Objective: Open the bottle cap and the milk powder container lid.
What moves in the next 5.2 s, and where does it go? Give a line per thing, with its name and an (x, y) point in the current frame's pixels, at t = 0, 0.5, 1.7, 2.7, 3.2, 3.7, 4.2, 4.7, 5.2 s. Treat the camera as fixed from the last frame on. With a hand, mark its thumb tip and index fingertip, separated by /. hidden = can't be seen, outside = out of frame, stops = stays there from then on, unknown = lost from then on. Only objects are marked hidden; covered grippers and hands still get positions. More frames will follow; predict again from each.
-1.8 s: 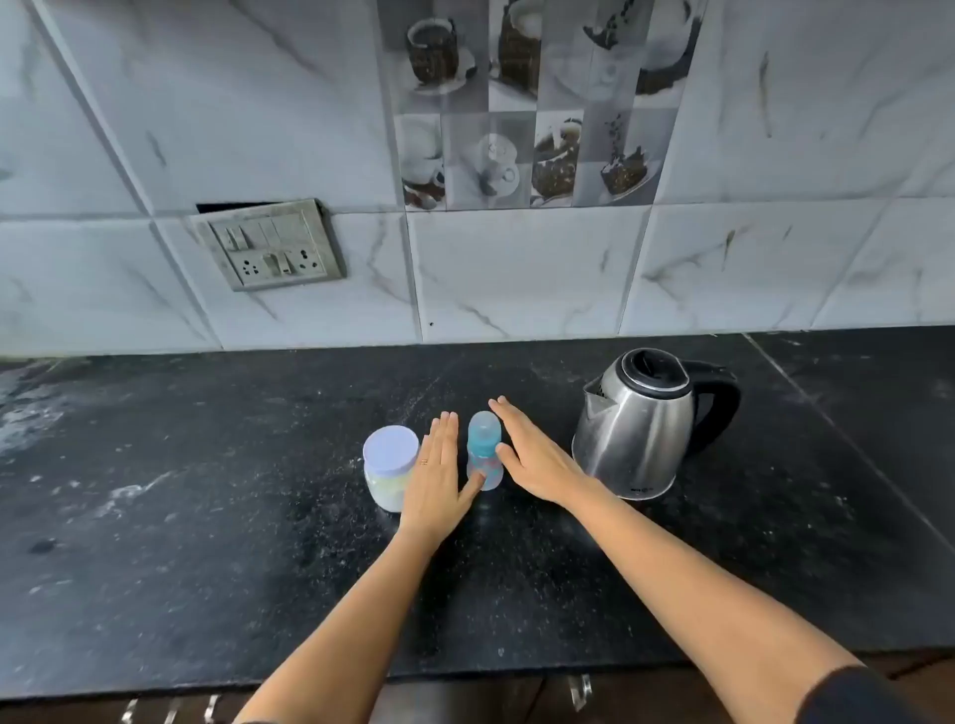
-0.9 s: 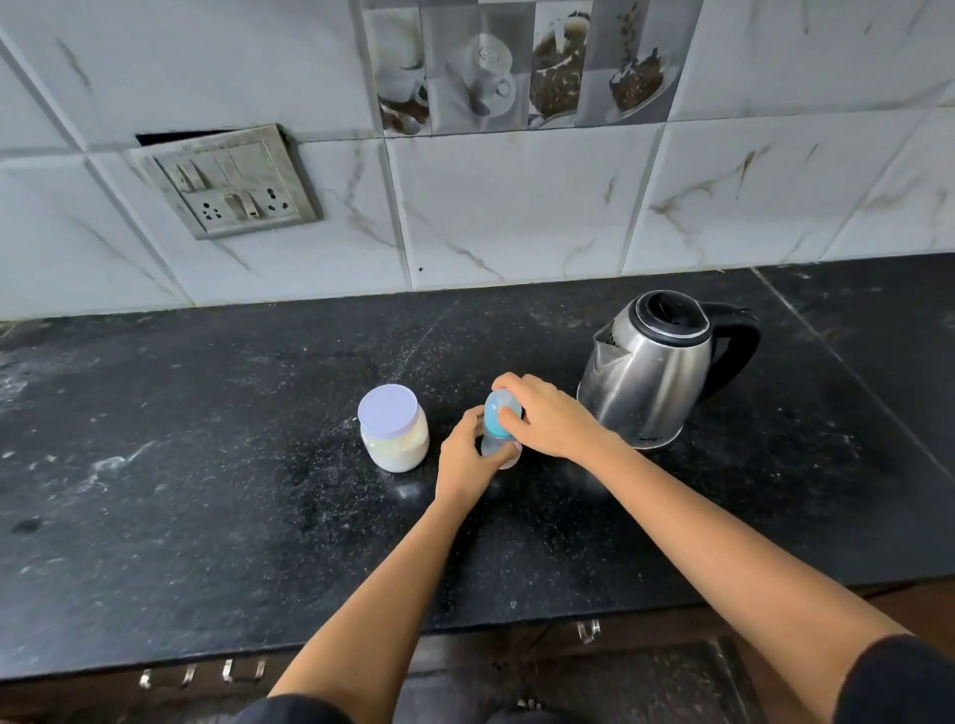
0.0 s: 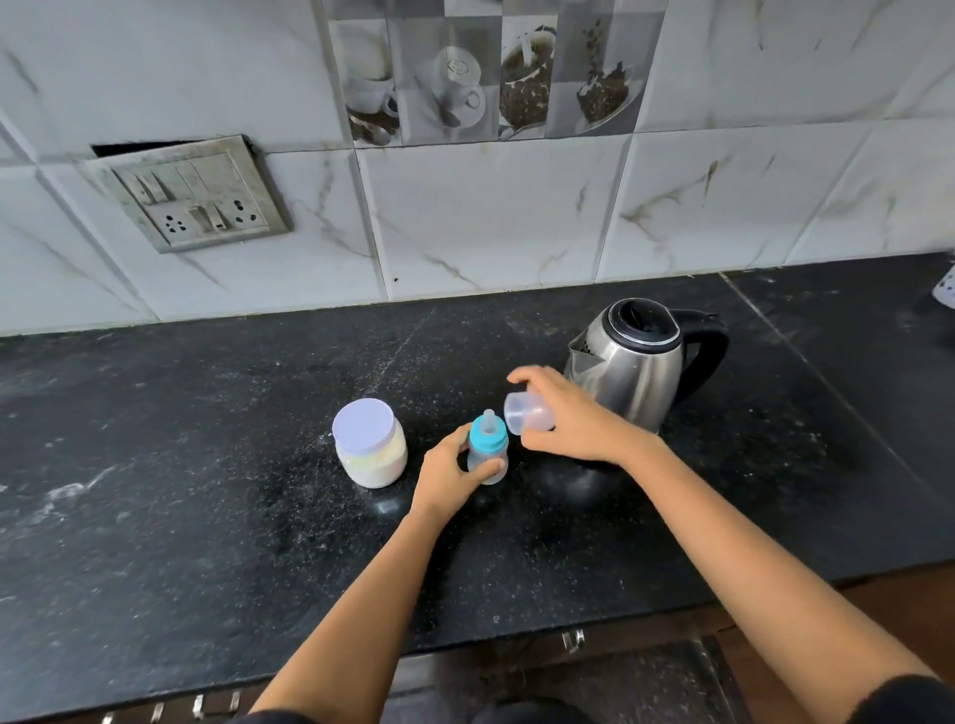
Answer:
clear plastic bottle cap: (527, 413) (564, 488) stops
blue bottle ring with nipple: (488, 433) (488, 432) (489, 430) (491, 432) (492, 431) (543, 398) (587, 469) (569, 482) hidden
left hand: (501, 462)/(487, 423) (504, 465)/(480, 424) (499, 464)/(492, 430) (500, 466)/(490, 426) (500, 469)/(490, 433) (505, 465)/(487, 429) (496, 480)/(460, 449) (456, 491)/(420, 474) (401, 466)/(343, 427)
right hand: (521, 436)/(508, 384) (552, 522)/(568, 466) (473, 448)/(482, 429) (485, 455)/(483, 408) (486, 454)/(483, 408) (530, 420)/(535, 382) (567, 496)/(561, 453) (547, 513)/(543, 461) (353, 444)/(374, 394)

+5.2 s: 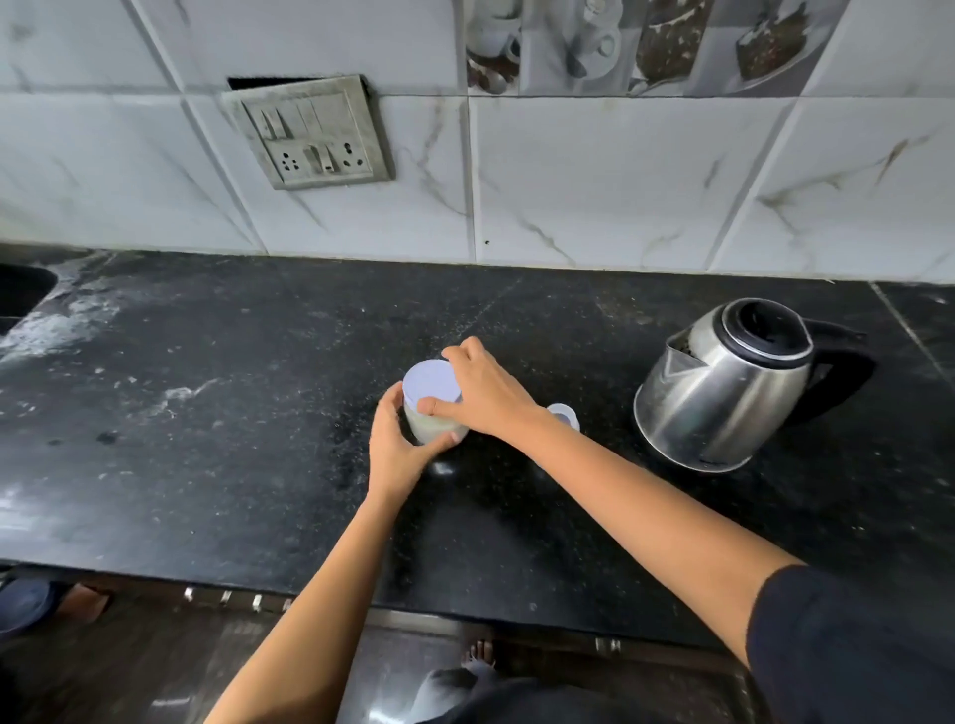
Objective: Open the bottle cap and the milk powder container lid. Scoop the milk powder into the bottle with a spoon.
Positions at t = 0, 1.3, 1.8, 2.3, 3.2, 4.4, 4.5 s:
milk powder jar: (436, 419) (439, 408) (438, 403) (440, 405) (437, 408) (453, 408) (454, 408)
lavender jar lid: (431, 384) (446, 373) (520, 373) (514, 386) stops
small light blue scoop: hidden (426, 396) (426, 396) (426, 396) hidden (446, 386) (445, 387)
left hand: (462, 434)/(413, 384) (452, 436)/(434, 378) (450, 425)/(433, 367) (451, 421)/(435, 368) (460, 435)/(445, 371) stops
right hand: (419, 403)/(447, 357) (458, 374)/(409, 368) (521, 401)/(517, 350) (446, 382)/(450, 373) (448, 403)/(446, 412) (464, 379)/(457, 377) (464, 381)/(456, 378)

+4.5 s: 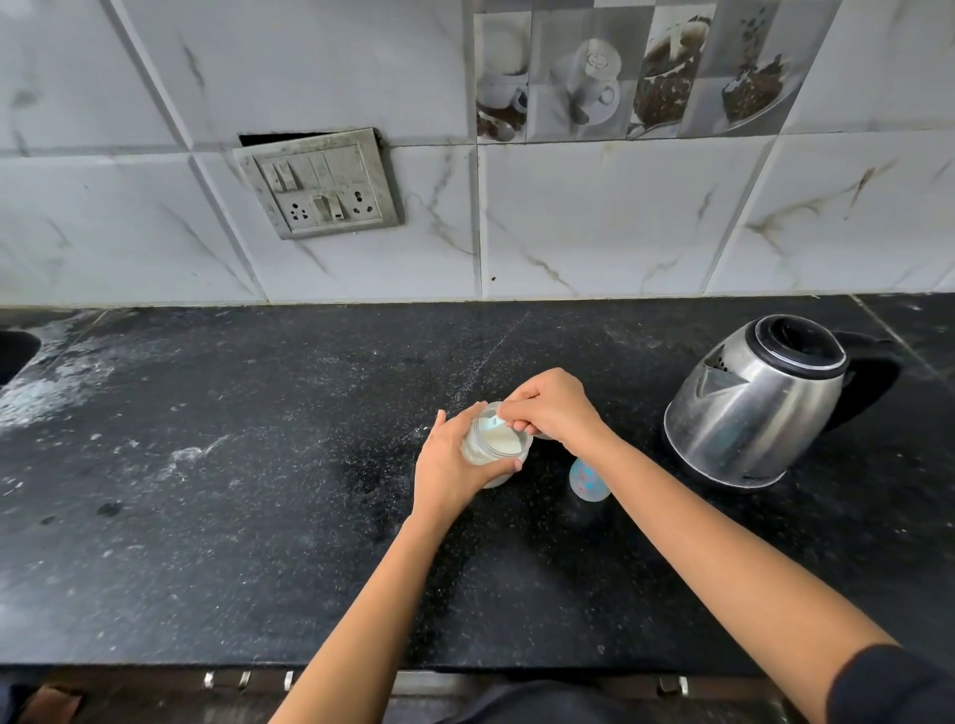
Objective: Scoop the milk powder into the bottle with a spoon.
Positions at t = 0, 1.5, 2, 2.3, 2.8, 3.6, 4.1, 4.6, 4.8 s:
clear baby bottle: (591, 478) (591, 478) (591, 478) (591, 478) (591, 478) (606, 469) stops
milk powder jar: (495, 445) (476, 450) (476, 450) (478, 449) (494, 450) stops
small light blue scoop: (492, 424) (491, 421) (497, 426) (495, 417) (566, 393) (628, 439) (639, 451) (621, 452) (622, 451)
left hand: (521, 461)/(481, 401) (484, 454)/(456, 412) (485, 454)/(454, 412) (486, 454)/(445, 409) (540, 451)/(491, 395) (628, 483)/(603, 438) (636, 487)/(613, 435) stops
right hand: (510, 416)/(501, 413) (523, 411)/(519, 413) (526, 411)/(521, 412) (529, 408)/(525, 410) (612, 392)/(605, 396) (677, 440)/(669, 440) (677, 436)/(674, 440) (654, 449)/(643, 443) (654, 445)/(644, 441)

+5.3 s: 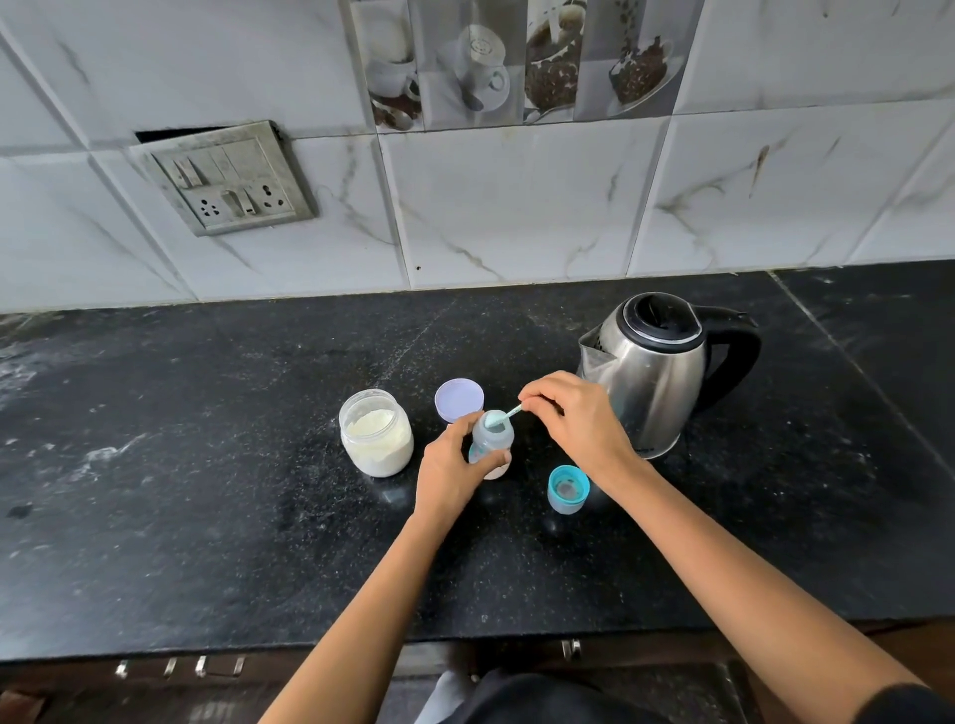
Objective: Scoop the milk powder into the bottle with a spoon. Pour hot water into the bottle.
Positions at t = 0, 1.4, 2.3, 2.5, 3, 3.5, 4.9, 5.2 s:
clear baby bottle: (491, 445) (479, 458) (493, 443) (496, 439) (496, 420) (480, 408) (461, 424) (460, 426)
small light blue scoop: (504, 415) (382, 423) stops
steel electric kettle: (651, 373) (651, 373) (651, 373) (641, 377) (625, 377) (601, 374) (567, 374) (566, 376)
left hand: (510, 454)/(491, 416) (381, 437)/(328, 401) (511, 456)/(485, 420) (512, 452)/(490, 421) (512, 436)/(496, 406) (499, 424)/(483, 391) (480, 440)/(454, 405) (479, 444)/(455, 411)
right hand: (529, 400)/(522, 396) (397, 387)/(397, 390) (737, 317)/(732, 312) (730, 315)/(722, 338) (692, 295)/(697, 328) (636, 289)/(653, 311) (551, 302)/(586, 310) (549, 305)/(584, 312)

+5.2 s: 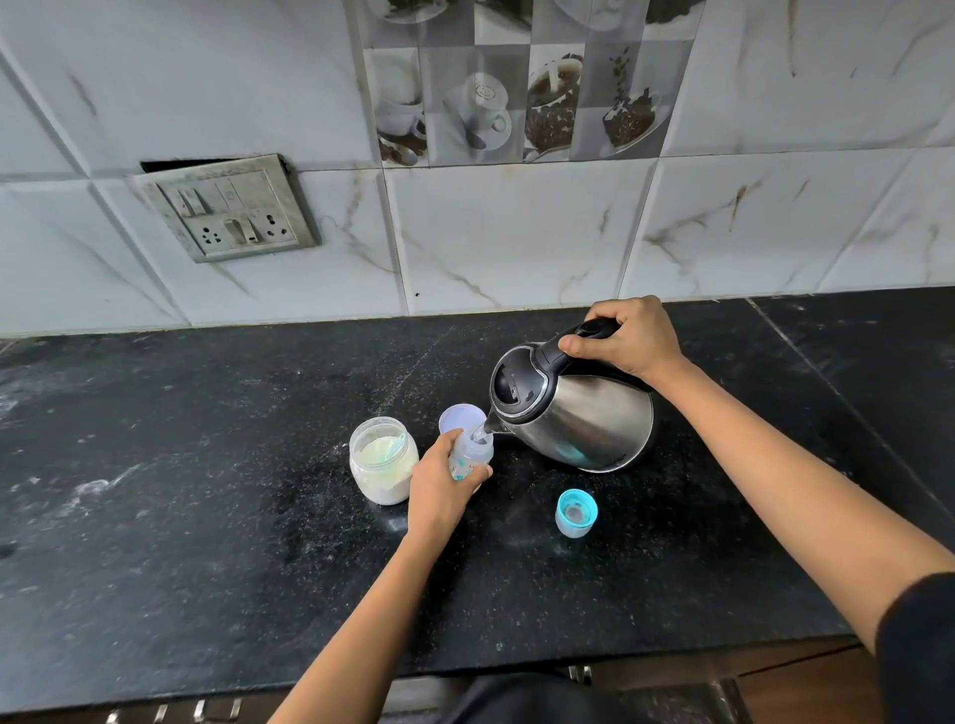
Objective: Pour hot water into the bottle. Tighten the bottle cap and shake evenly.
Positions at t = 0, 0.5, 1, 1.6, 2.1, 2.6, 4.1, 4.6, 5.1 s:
clear baby bottle: (470, 452) (468, 457) (467, 464) (472, 463) (476, 460) (472, 464) (516, 455) (510, 464) (506, 465)
steel electric kettle: (575, 403) (574, 405) (573, 408) (580, 409) (581, 408) (579, 409) (649, 412) (652, 404) (652, 404)
left hand: (489, 470)/(463, 437) (487, 475)/(461, 443) (486, 483)/(467, 451) (492, 480)/(467, 446) (496, 479)/(470, 443) (492, 482)/(468, 447) (535, 469)/(512, 435) (528, 475)/(501, 442) (524, 508)/(482, 467)
right hand: (562, 337)/(592, 342) (559, 341)/(590, 346) (560, 346)/(590, 350) (570, 346)/(600, 351) (572, 346)/(600, 352) (568, 349)/(597, 352) (731, 352)/(747, 386) (722, 371)/(739, 355) (581, 531)/(560, 493)

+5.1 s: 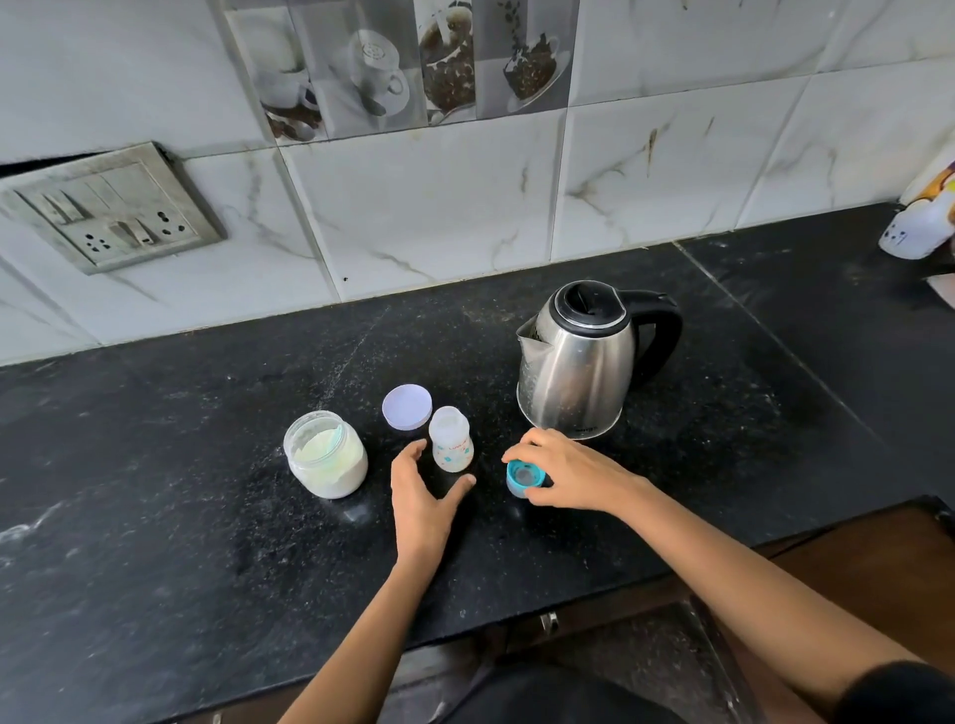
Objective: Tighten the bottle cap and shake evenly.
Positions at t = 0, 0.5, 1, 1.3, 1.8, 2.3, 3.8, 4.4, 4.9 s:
blue bottle ring with nipple: (525, 473) (534, 475) (533, 475) (534, 434) (475, 403) (448, 421) stops
left hand: (471, 478)/(425, 445) (525, 504)/(513, 466) (532, 503)/(517, 464) (528, 500)/(515, 461) (464, 476)/(425, 453) (463, 450)/(447, 417) (454, 457)/(444, 422) stops
right hand: (528, 491)/(505, 458) (537, 498)/(522, 468) (539, 503)/(521, 471) (538, 458)/(536, 420) (469, 429)/(468, 390) (448, 443)/(432, 405) (430, 436)/(446, 401) (442, 441)/(438, 406) (440, 444)/(442, 402)

